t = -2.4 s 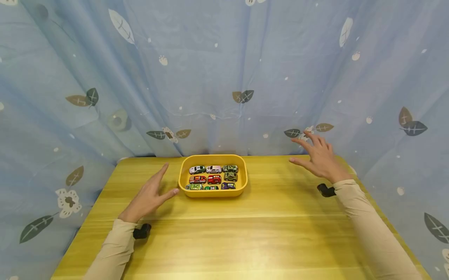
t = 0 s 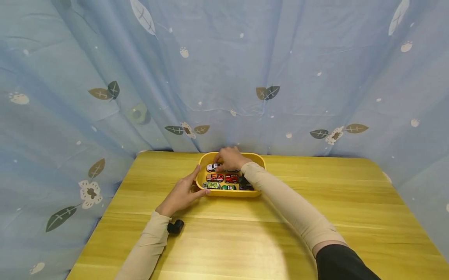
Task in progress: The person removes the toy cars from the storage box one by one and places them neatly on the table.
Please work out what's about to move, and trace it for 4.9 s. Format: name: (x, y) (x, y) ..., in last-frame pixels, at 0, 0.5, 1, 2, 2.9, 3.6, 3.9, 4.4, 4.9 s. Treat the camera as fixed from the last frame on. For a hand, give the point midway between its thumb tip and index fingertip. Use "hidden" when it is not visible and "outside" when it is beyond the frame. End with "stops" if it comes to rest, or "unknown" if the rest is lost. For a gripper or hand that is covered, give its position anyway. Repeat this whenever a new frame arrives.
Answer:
white and green toy police car: (214, 166) (214, 167) (213, 164) (260, 146) (284, 158) (281, 161) stops
right hand: (212, 168) (212, 169) (211, 165) (258, 146) (285, 159) (280, 162) stops

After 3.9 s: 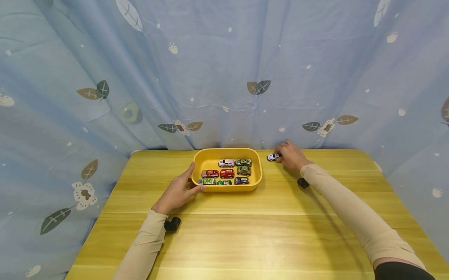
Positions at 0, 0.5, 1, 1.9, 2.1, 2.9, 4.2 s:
red and orange toy race car: (210, 173) (210, 173) (210, 173) (210, 173) (210, 173) (210, 173) (216, 146)
right hand: (274, 158) (274, 158) (273, 157) (226, 155) (216, 162) (210, 175) (216, 146)

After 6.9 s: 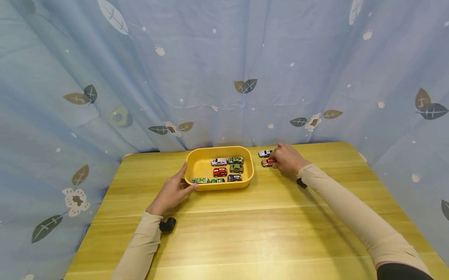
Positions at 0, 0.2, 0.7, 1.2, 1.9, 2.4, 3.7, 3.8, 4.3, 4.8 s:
lime green and blue toy car: (201, 180) (201, 180) (201, 180) (201, 180) (201, 180) (199, 182) (200, 177) (200, 175) (208, 153) (240, 142)
right hand: (269, 164) (269, 164) (261, 148) (216, 148) (203, 175) (201, 179) (201, 177) (200, 175) (208, 153) (240, 142)

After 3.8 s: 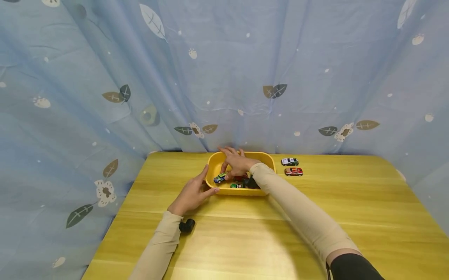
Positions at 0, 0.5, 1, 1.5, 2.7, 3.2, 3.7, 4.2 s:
lime green and blue toy car: (221, 178) (231, 156) (264, 148) (290, 160) (298, 184) stops
right hand: (221, 178) (231, 156) (264, 147) (291, 159) (297, 183) (297, 184) (288, 164) (249, 161)

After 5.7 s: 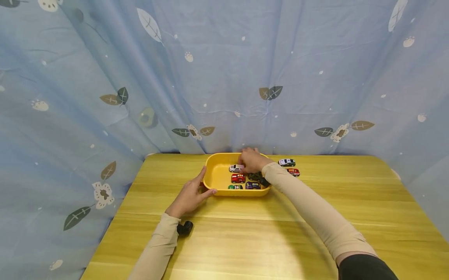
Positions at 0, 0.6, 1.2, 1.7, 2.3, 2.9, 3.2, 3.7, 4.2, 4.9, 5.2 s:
white and pink toy car: (236, 168) (236, 166) (251, 152) (284, 148) (310, 157) (310, 160) stops
right hand: (239, 172) (238, 168) (251, 152) (285, 147) (311, 156) (311, 160) (312, 160) (310, 159) (302, 146) (234, 160) (232, 168)

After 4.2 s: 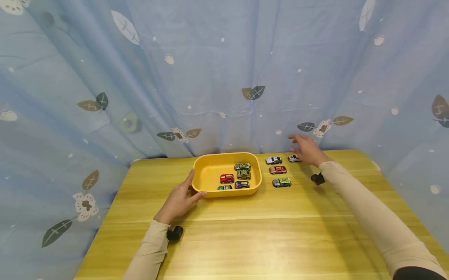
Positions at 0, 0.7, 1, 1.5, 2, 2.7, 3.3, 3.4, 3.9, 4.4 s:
small red toy van: (227, 178) (227, 178) (227, 178) (227, 178) (227, 178) (226, 176) (223, 160) (225, 156) (253, 148) (283, 152)
right hand: (287, 144) (221, 161) (220, 169) (224, 178) (227, 180) (226, 178) (222, 161) (224, 157) (251, 150) (281, 154)

